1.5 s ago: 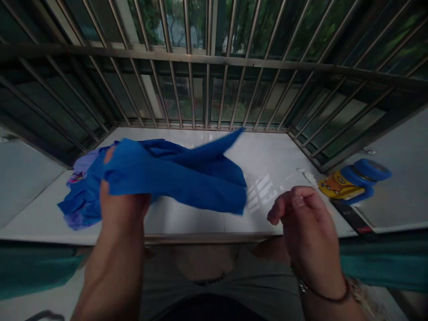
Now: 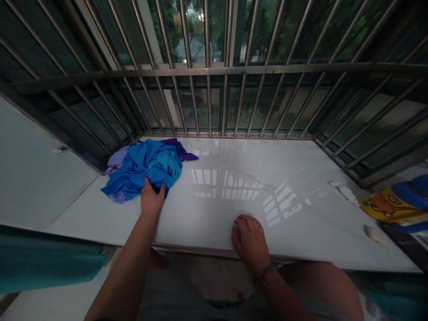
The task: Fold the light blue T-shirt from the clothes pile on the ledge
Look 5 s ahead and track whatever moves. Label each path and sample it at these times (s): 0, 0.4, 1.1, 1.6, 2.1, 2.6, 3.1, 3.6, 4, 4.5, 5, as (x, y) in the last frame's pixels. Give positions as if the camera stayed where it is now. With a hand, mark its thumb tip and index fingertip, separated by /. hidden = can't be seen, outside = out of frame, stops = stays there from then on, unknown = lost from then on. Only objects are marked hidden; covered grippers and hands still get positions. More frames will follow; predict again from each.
light blue T-shirt: (167, 166) (167, 166) (167, 166) (167, 166) (167, 166) (167, 166) (167, 166) (139, 143) (191, 177) (216, 209) (229, 199)
left hand: (164, 184)/(144, 178) (150, 188)/(145, 188) (155, 197)/(155, 199) (179, 202)/(174, 210) (179, 202)/(174, 210) (179, 202)/(175, 210) (174, 178)/(170, 177) (103, 115)/(126, 120) (176, 146)/(203, 146) (147, 146)/(145, 163) (129, 139)/(141, 138)
right hand: (236, 227)/(234, 222) (236, 227)/(234, 225) (237, 228)/(234, 226) (236, 228)/(234, 227) (237, 228)/(234, 227) (237, 229)/(234, 227) (237, 228)/(235, 228) (237, 228)/(234, 227) (224, 237)/(234, 211) (298, 228)/(290, 221) (364, 203)/(357, 197)

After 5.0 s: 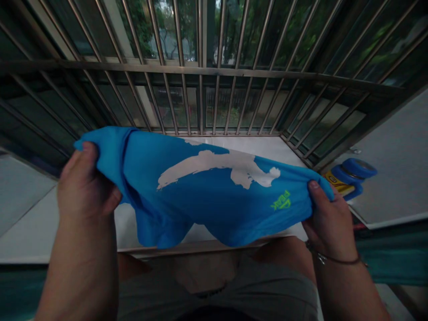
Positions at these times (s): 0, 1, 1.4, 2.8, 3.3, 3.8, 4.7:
light blue T-shirt: (204, 189) (204, 202) (206, 211) hidden (215, 199) (215, 203) (220, 207)
left hand: (94, 136)/(109, 136) (196, 244)/(206, 236) (202, 255)/(214, 244) unknown
right hand: (307, 182)/(304, 179) (223, 237)/(218, 236) (222, 255)/(217, 246) unknown

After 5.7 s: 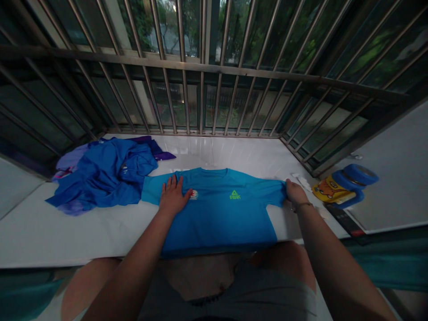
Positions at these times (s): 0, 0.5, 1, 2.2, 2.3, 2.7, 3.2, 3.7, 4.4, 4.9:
left hand: (191, 188)/(181, 177) (206, 182)/(203, 172) (226, 186)/(231, 177) (229, 184)/(229, 177) (229, 184)/(228, 177) (229, 184)/(228, 176) (230, 185)/(229, 175) (233, 188)/(235, 181) (201, 181)/(200, 176) (157, 194)/(153, 199)
right hand: (287, 179)/(283, 188) (275, 179)/(276, 179) (231, 220)/(223, 213) (265, 213)/(262, 205) (259, 213)/(257, 204) (232, 229)/(230, 213) (250, 216)/(257, 204) (240, 217)/(244, 200) (229, 218)/(235, 203) (229, 217)/(234, 204)

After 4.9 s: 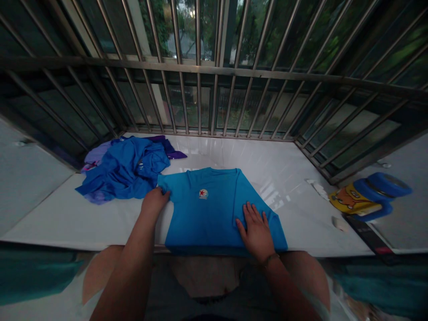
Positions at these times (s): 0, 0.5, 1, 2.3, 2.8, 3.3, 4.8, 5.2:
left hand: (168, 191)/(164, 196) (193, 215)/(196, 200) (181, 211)/(187, 208) (175, 208)/(184, 206) (179, 204)/(182, 207) (179, 208)/(183, 207) (198, 229)/(200, 221) (184, 232)/(194, 222)
right hand: (237, 219)/(242, 206) (238, 219)/(242, 206) (216, 225)/(216, 212) (216, 202)/(218, 194) (185, 231)/(191, 221) (182, 234)/(187, 225) (234, 228)/(229, 219) (216, 221)/(212, 217)

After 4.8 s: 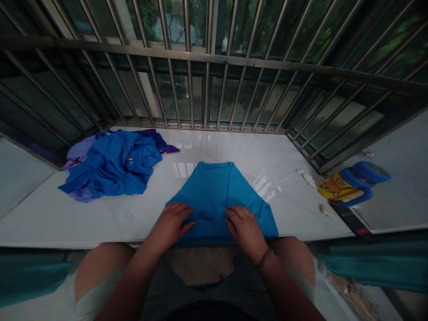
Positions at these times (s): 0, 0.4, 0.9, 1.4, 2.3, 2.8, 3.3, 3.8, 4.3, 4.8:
left hand: (192, 221)/(194, 214) (178, 225)/(188, 215) (180, 227)/(181, 223) (201, 185)/(203, 177) (205, 173)/(205, 164) (232, 184)/(232, 175) (238, 175)/(236, 167) (239, 176)/(237, 166) (242, 183)/(241, 174) (242, 193)/(241, 180)
right hand: (228, 219)/(223, 211) (210, 213)/(206, 210) (211, 225)/(210, 219) (200, 239)/(198, 218) (204, 242)/(201, 230) (227, 216)/(226, 218) (227, 220)/(226, 222) (254, 210)/(251, 205) (268, 209)/(264, 203) (269, 204)/(268, 205)

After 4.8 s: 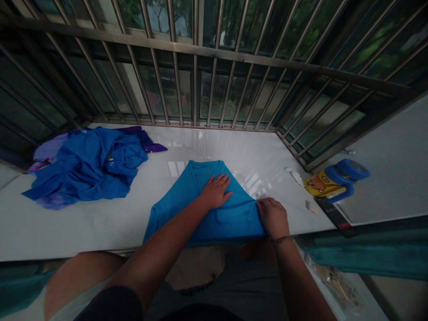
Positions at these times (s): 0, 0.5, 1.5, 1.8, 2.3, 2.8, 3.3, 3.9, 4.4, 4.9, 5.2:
light blue T-shirt: (206, 204) (206, 205) (206, 205) (206, 205) (205, 205) (205, 209) (208, 214) stops
left hand: (232, 193)/(231, 180) (231, 193)/(232, 180) (239, 229)/(241, 208) (214, 191)/(217, 186) (193, 164)/(189, 163) (186, 180)/(187, 178) (182, 225)/(187, 221) (184, 227)/(188, 224) (186, 233)/(188, 228) (193, 206)/(192, 191) (190, 208)/(186, 190)
right hand: (259, 203)/(258, 204) (247, 216)/(250, 210) (245, 217)/(249, 203) (243, 207)/(248, 196) (220, 162)/(226, 160) (231, 177)/(231, 176) (234, 223)/(231, 221) (236, 225)/(233, 222) (233, 230)/(230, 226) (225, 210)/(227, 194) (224, 209)/(226, 192)

